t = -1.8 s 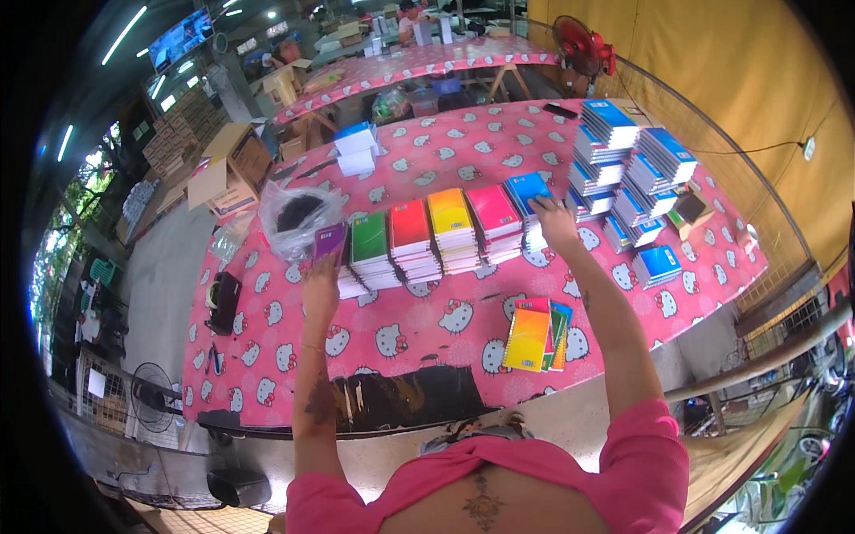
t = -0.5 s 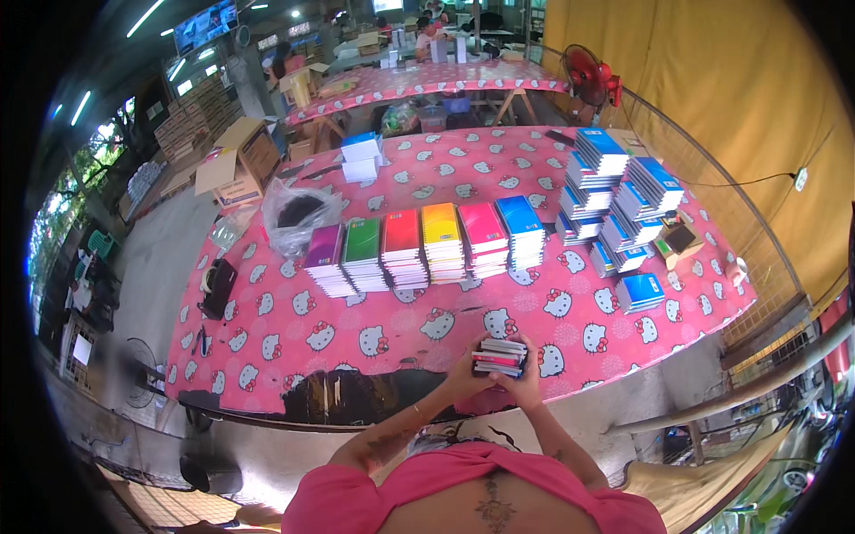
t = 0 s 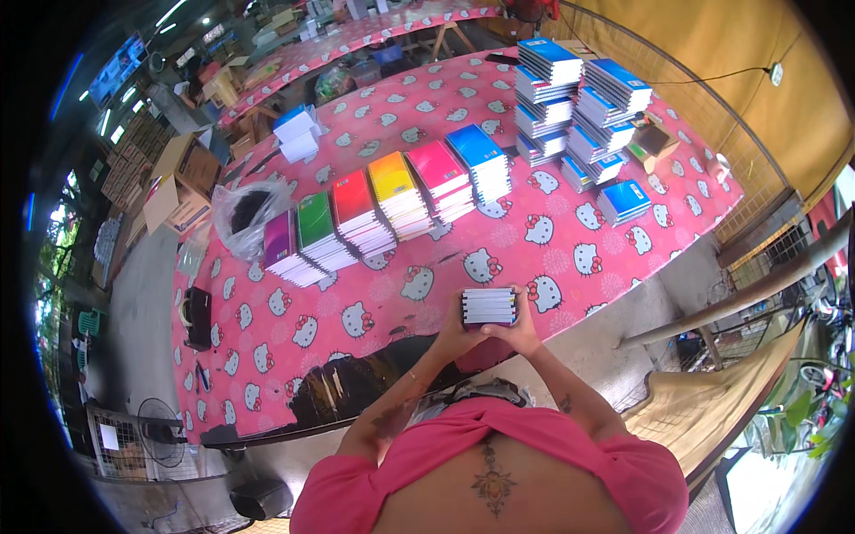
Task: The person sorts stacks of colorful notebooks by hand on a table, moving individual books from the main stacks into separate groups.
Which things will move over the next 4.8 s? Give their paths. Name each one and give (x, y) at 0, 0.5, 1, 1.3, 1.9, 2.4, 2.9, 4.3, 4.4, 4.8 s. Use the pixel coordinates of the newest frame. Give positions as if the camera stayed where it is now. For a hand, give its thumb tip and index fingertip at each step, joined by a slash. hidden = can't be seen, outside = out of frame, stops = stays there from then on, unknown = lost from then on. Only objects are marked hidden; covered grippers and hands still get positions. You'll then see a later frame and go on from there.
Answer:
bundle of assorted notebooks: (489, 307) (506, 313) (615, 255) (644, 193) (638, 192) stops
blue spiral notebook: (474, 144) (474, 144) (474, 144) (474, 144) (474, 144) (474, 144) (487, 146) (536, 300) stops
pink spiral notebook: (434, 163) (434, 163) (434, 163) (434, 163) (434, 163) (434, 163) (437, 169) (513, 293) stops
left hand: (492, 327)/(475, 289) (512, 339)/(496, 294) (569, 281)/(584, 239) (552, 289)/(553, 261) (533, 303)/(529, 281) (479, 208)/(463, 179) (444, 199)/(442, 179) (516, 325)/(517, 307) (515, 326)/(516, 308) (422, 207)/(403, 179)
right hand: (483, 328)/(506, 287) (498, 339)/(502, 294) (630, 261)/(612, 250) (645, 197)/(646, 200) (641, 195)/(641, 200) (532, 223)/(540, 203) (512, 151)/(510, 144) (670, 119)/(658, 118) (653, 146)/(636, 141) (458, 204)/(445, 176)

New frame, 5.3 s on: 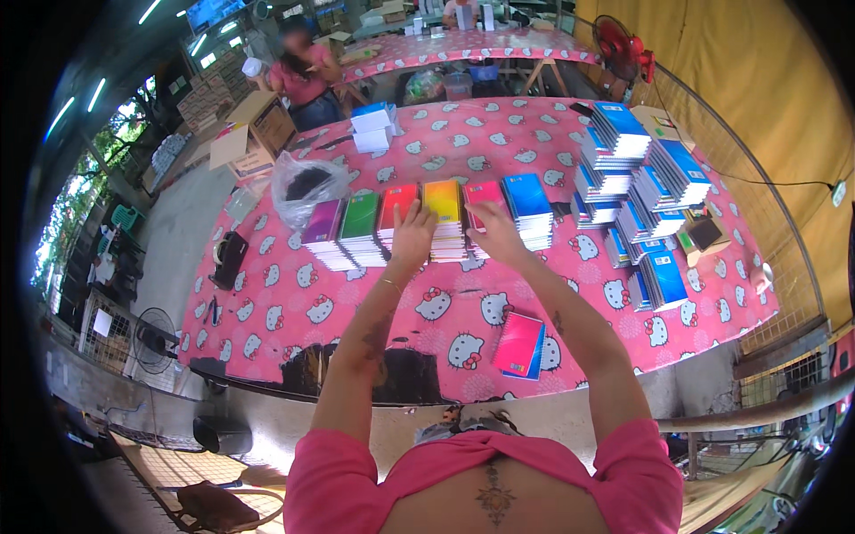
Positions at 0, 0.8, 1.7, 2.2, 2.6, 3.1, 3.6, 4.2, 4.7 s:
yellow spiral notebook: (442, 202) (524, 364) (485, 368) (485, 368) (485, 368) hidden hidden hidden hidden
red spiral notebook: (397, 206) (397, 206) (470, 296) (520, 340) (521, 356) (521, 356) (521, 356) (521, 356) hidden
green spiral notebook: (359, 215) (359, 215) (359, 215) (367, 213) (519, 330) (515, 350) (515, 350) (515, 350) hidden
yellow spiral notebook: hidden (430, 202) (430, 202) (430, 202) (430, 202) (430, 202) (430, 202) (473, 217) (538, 331)
green spiral notebook: hidden hidden hidden hidden (364, 216) (364, 216) (364, 216) (367, 209) (525, 341)
left hand: (432, 227)/(434, 210) (487, 277)/(475, 276) (472, 292)/(474, 275) (378, 238)/(381, 215) (500, 312)/(512, 301) (476, 262)/(480, 241) (386, 250)/(381, 210) (369, 234)/(370, 219) (524, 390)/(533, 359)
right hand: (471, 230)/(471, 203) (530, 352)/(513, 344) (483, 313)/(498, 291) (541, 341)/(566, 324) (544, 342)/(565, 322) (535, 303)/(547, 283) (486, 279)/(487, 268) (505, 246)/(504, 236) (543, 378)/(561, 351)

